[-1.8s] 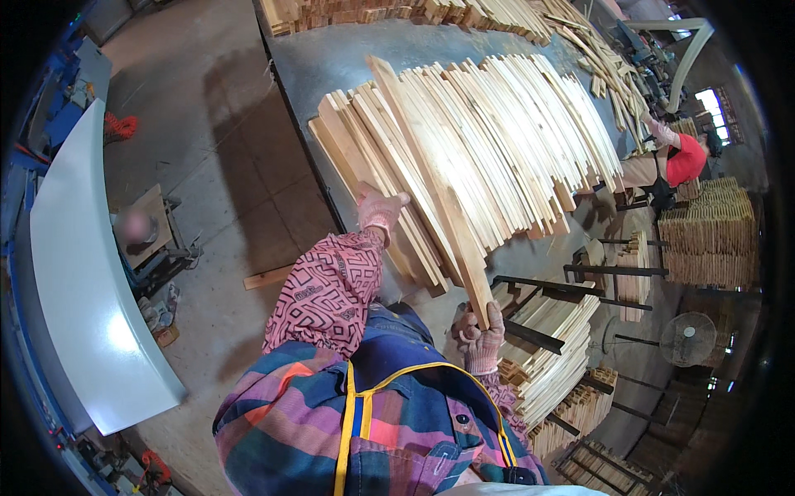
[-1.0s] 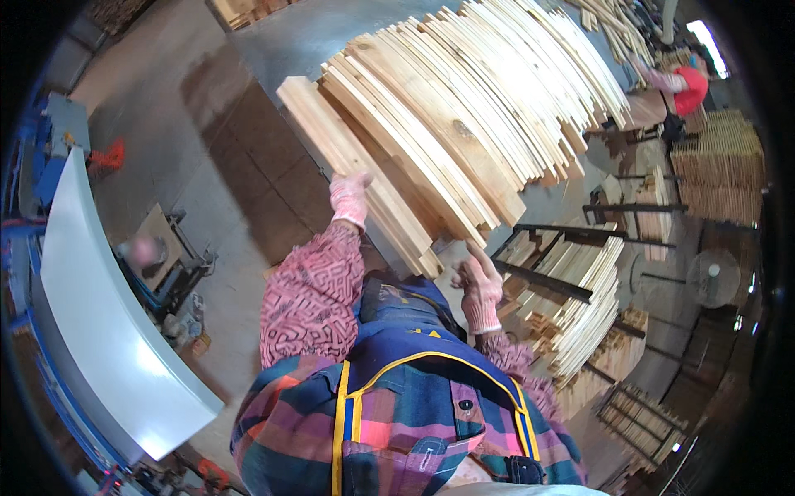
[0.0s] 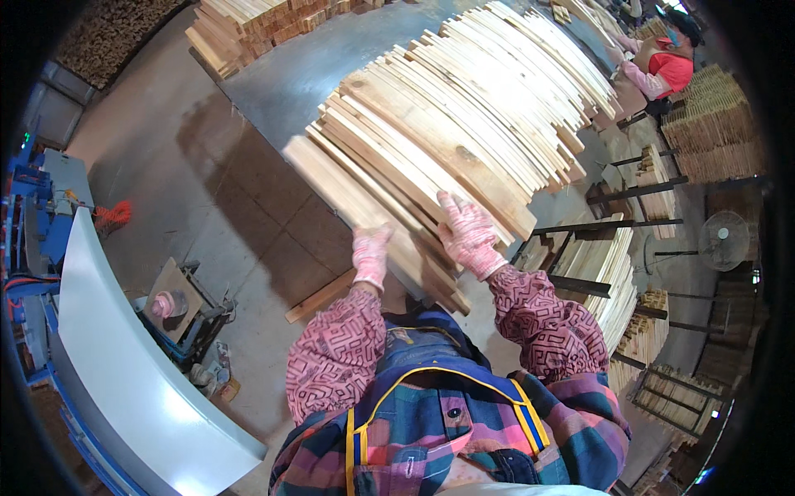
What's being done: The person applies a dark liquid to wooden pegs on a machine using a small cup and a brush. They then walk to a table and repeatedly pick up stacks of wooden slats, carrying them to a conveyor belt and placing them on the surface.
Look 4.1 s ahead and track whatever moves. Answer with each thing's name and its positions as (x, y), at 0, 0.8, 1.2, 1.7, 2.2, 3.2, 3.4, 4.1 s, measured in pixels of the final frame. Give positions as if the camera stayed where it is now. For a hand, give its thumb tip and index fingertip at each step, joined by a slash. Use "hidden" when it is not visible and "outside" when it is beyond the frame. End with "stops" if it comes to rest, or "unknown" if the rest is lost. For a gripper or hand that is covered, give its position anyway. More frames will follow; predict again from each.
small bunch of wooden slats: (373, 221) (385, 208) (389, 221) (386, 223) hidden hidden hidden hidden
stack of pale wooden slats: (429, 167) (438, 162) (448, 173) (457, 168) (437, 176) (428, 215) (453, 271) (450, 286)
left hand: (386, 228)/(360, 223) (399, 210)/(370, 211) (393, 216)/(363, 212) (385, 219)/(349, 219) (324, 237)/(329, 235) (363, 261)/(335, 256) (393, 308)/(371, 299) (396, 340)/(382, 321)
right hand: (442, 227)/(444, 191) (437, 226)/(438, 193) (526, 227)/(537, 218) (508, 208)/(512, 194) (499, 248)/(495, 227) (470, 194)/(463, 179) (492, 254)/(488, 237) (494, 265)/(493, 253)

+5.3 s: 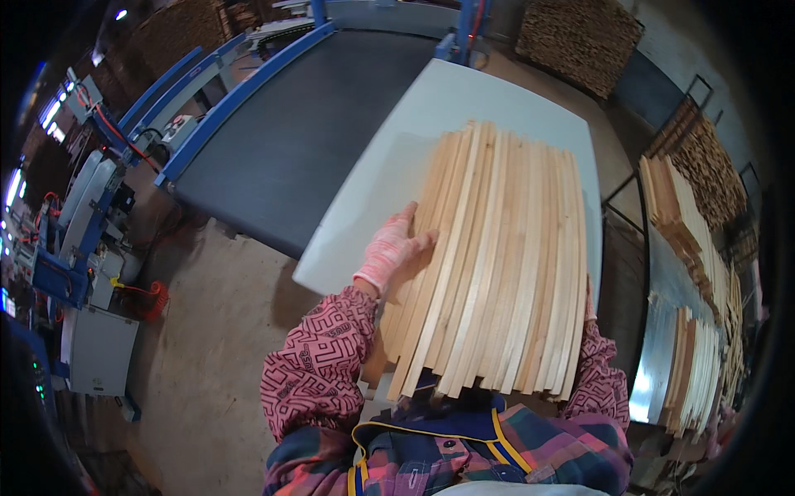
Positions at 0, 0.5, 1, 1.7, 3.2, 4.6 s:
stack of pale wooden slats: (491, 260) (277, 163) (205, 143) (196, 137) (248, 140) (396, 68)
left hand: (430, 236)/(410, 209) (241, 195)/(248, 181) (189, 159)/(199, 155) (187, 170)/(200, 145) (271, 149)/(273, 124) (484, 430)/(513, 413)
right hand: (575, 267)/(559, 264) (382, 164)/(383, 162) (291, 153)/(302, 149) (256, 143)/(267, 138) (352, 212)/(374, 191) (449, 446)/(456, 438)

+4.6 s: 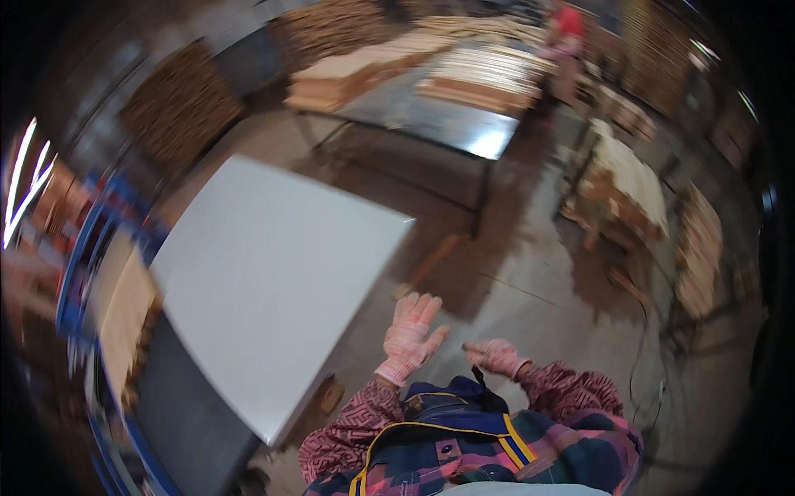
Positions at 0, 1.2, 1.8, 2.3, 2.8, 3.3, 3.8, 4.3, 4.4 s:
stack of pale wooden slats: (478, 87) (478, 87) (494, 85) (486, 94) (473, 124) (483, 99) (515, 129) stops
left hand: (442, 332)/(433, 301) (495, 138)/(483, 139) (485, 110)/(475, 120) (475, 120)/(469, 126) (459, 130)/(457, 138) (455, 121)/(449, 125) (488, 167)/(476, 177) (520, 179)/(509, 184) (521, 175)/(510, 181)
right hand: (467, 359)/(466, 349) (558, 148)/(558, 147) (533, 95)/(529, 105) (533, 116)/(529, 112) (505, 90)/(507, 98) (500, 94)/(496, 100) (532, 129)/(530, 134) (534, 148)/(532, 152) (535, 148)/(533, 152)

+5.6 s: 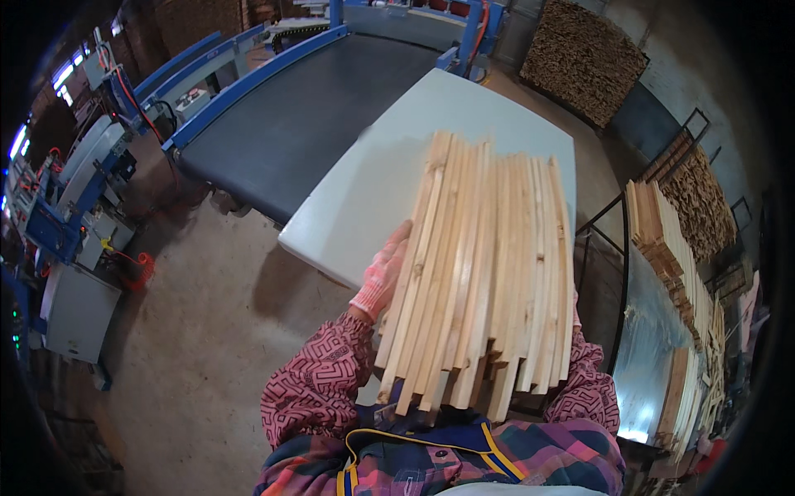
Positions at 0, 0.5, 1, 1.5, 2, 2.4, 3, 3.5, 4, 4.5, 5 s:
stack of pale wooden slats: (482, 273) (324, 146) (237, 120) (222, 119) (215, 116) (221, 130) (234, 137) (242, 141) (246, 142) (254, 157) (255, 161)
few loose wooden slats: hidden hidden hidden hidden hidden hidden (321, 183) (310, 187) (334, 217) (346, 217) (370, 215)
left hand: (401, 238)/(406, 225) (277, 171)/(281, 149) (185, 118)/(196, 116) (186, 119)/(202, 116) (176, 131)/(195, 118) (221, 158)/(230, 121) (233, 172)/(237, 147) (252, 169)/(260, 143) (243, 105)/(248, 84) (271, 133)/(273, 118) (208, 130)/(202, 128)
right hand: (558, 259)/(538, 256) (432, 161)/(421, 169) (300, 143)/(312, 147) (275, 117)/(298, 114) (249, 110)/(267, 107) (302, 156)/(300, 150) (300, 175)/(314, 178) (281, 175)/(324, 165) (321, 206)/(361, 199) (323, 215)/(358, 201) (357, 224)/(383, 209)

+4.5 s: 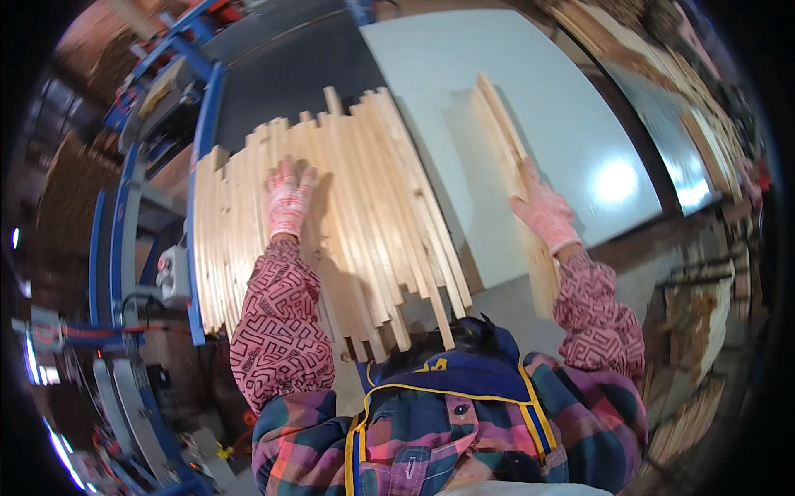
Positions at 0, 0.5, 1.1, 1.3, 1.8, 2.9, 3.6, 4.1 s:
stack of pale wooden slats: (325, 223) (344, 225) stops
few loose wooden slats: (522, 186) (514, 170) (532, 239) (538, 304) stops
stack of pale wooden slats: (726, 153) (726, 153) (726, 153) (726, 153) (726, 153) (726, 153) (726, 153) (694, 184)
left hand: (315, 176)/(290, 160) (212, 257)/(202, 263) (276, 290)/(244, 290) (472, 412)/(451, 412) (656, 417)/(672, 404) (700, 297)/(697, 289) (707, 237)/(702, 228) (700, 203)/(693, 195)
right hand: (516, 203)/(532, 160) (521, 184)/(531, 151) (530, 237)/(549, 206) (575, 362)/(586, 337) (617, 418)/(618, 408) (685, 303)/(685, 298) (715, 235)/(715, 232) (718, 219)/(719, 217)

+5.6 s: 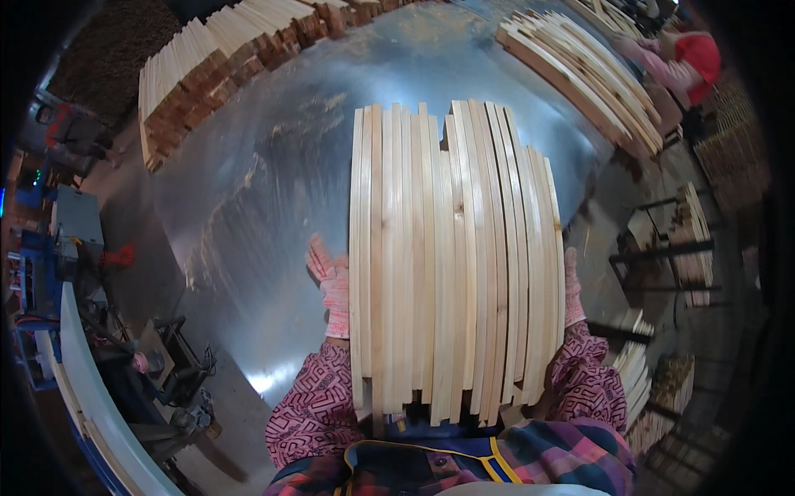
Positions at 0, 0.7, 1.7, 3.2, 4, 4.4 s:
stack of pale wooden slats: (450, 260) (342, 455) (151, 448) (126, 450) stops
left hand: (304, 251)/(342, 228) (266, 481)/(280, 461) (125, 480)/(112, 477) (117, 483)/(115, 476) stops
right hand: (573, 247)/(533, 244) (456, 449)/(439, 427) (121, 475)/(128, 466) (109, 459)/(105, 451) (108, 462)/(107, 453) (97, 462)/(101, 460)

